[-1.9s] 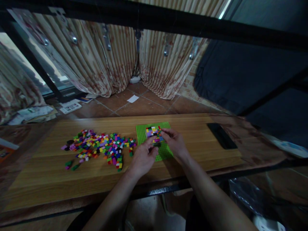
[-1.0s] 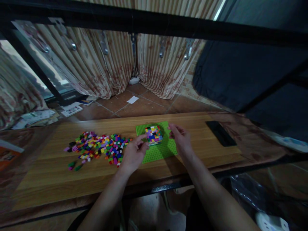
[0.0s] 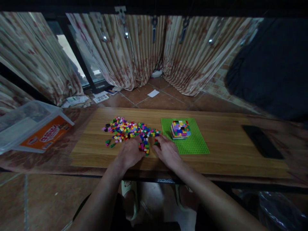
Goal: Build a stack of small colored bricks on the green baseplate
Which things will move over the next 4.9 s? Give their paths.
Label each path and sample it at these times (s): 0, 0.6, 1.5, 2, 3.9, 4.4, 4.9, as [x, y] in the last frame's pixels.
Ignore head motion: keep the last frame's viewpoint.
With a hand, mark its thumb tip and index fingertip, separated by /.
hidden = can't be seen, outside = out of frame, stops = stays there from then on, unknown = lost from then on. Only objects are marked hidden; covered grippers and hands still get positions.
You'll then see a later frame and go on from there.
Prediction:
dark green brick: hidden [162, 139] [182, 128] [183, 128] hidden hidden hidden
left hand: [142, 151]/[143, 147] [161, 140]/[165, 140] [182, 130]/[182, 129] [181, 129]/[181, 129] unknown
right hand: [156, 146]/[154, 141] [163, 139]/[163, 137] [200, 123]/[198, 124] [188, 125]/[187, 125] [146, 159]/[148, 142] [148, 153]/[145, 143] [146, 151]/[144, 145]

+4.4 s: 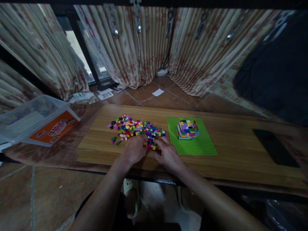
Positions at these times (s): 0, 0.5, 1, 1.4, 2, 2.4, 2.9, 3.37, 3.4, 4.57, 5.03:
magenta brick: hidden hidden [152, 145] [163, 138] [184, 132] [181, 129] [183, 129] stops
left hand: [145, 147]/[148, 145] [144, 146]/[147, 145] [144, 145]/[148, 144] [150, 136]/[153, 135] [183, 138]/[187, 130] [184, 134]/[185, 129] [184, 133]/[186, 126] [181, 134]/[183, 125] [181, 134]/[183, 125] [183, 138]/[184, 128] [185, 146]/[184, 129]
right hand: [153, 152]/[151, 142] [151, 151]/[150, 144] [151, 149]/[150, 146] [162, 143]/[160, 138] [185, 136]/[185, 128] [203, 128]/[202, 125] [200, 129]/[196, 126] [189, 131]/[183, 130] [188, 131]/[183, 131] [188, 133]/[181, 131] [187, 133]/[181, 134]

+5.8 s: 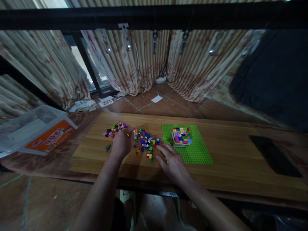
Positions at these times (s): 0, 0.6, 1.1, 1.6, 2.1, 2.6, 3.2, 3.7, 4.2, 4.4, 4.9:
magenta brick: hidden hidden hidden [142, 135] [165, 141] [184, 135] [191, 135] [180, 135] [178, 137] stops
left hand: [133, 133]/[135, 131] [141, 136]/[143, 135] [142, 141]/[145, 140] [147, 137]/[146, 138] [167, 145]/[165, 140] [168, 145]/[169, 139] [154, 141]/[157, 141] [172, 144]/[175, 137] [174, 145]/[178, 139] stops
right hand: [159, 156]/[155, 147] [158, 150]/[153, 141] [158, 152]/[153, 146] [159, 149]/[154, 143] [167, 142]/[166, 144] [186, 136]/[184, 139] [194, 137]/[188, 135] [183, 139]/[177, 137] [184, 141]/[178, 139] [185, 141]/[178, 138] [184, 140]/[178, 134]

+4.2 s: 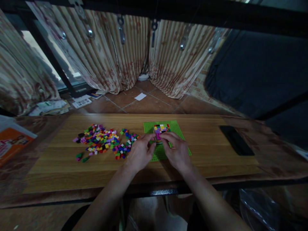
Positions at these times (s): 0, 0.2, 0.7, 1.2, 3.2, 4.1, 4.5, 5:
lime green brick: hidden hidden hidden hidden hidden [153, 140] [157, 142] [166, 133]
right hand: [163, 139]/[157, 137] [164, 138]/[157, 136] [163, 138]/[157, 132] [163, 138]/[155, 133] [149, 149]/[142, 147] [154, 144]/[150, 139] [157, 144]/[153, 141] [168, 137]/[165, 132]

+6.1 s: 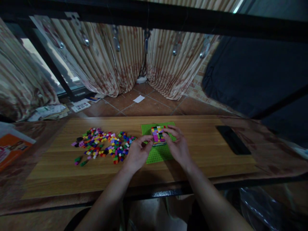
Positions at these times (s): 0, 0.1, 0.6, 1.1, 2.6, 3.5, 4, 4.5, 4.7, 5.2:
lime green brick: hidden hidden hidden hidden [144, 144] [172, 135] [164, 138] [159, 138] stops
left hand: [154, 143]/[156, 138] [154, 143]/[156, 138] [154, 143]/[156, 139] [137, 136]/[138, 133] [142, 147]/[144, 141] [148, 146]/[147, 143] [151, 146]/[153, 143] [151, 146]/[156, 140] [152, 147]/[160, 141] [151, 148]/[160, 140]
right hand: [164, 134]/[162, 130] [163, 134]/[162, 128] [159, 134]/[161, 126] [167, 131]/[167, 126] [146, 144]/[145, 143] [173, 135]/[172, 132] [167, 140]/[164, 138] [161, 140]/[160, 137] [161, 140]/[160, 138] [163, 138]/[161, 135]

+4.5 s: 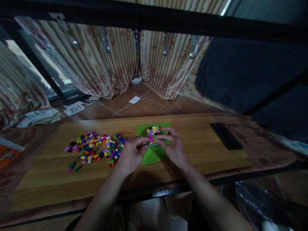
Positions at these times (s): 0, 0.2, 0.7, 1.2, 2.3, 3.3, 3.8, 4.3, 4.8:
left hand: [147, 146]/[152, 141] [147, 148]/[155, 141] [147, 149]/[156, 140] [148, 149]/[156, 141] [154, 144]/[156, 130] [150, 145]/[155, 139] [150, 145]/[156, 139] [150, 146]/[156, 139] [137, 139]/[140, 131]
right hand: [157, 140]/[155, 137] [157, 140]/[155, 138] [159, 138]/[157, 136] [157, 138]/[157, 133] [158, 138]/[156, 138] [158, 134]/[156, 136] [156, 135]/[156, 137] [155, 136]/[156, 133] [178, 125]/[177, 126]

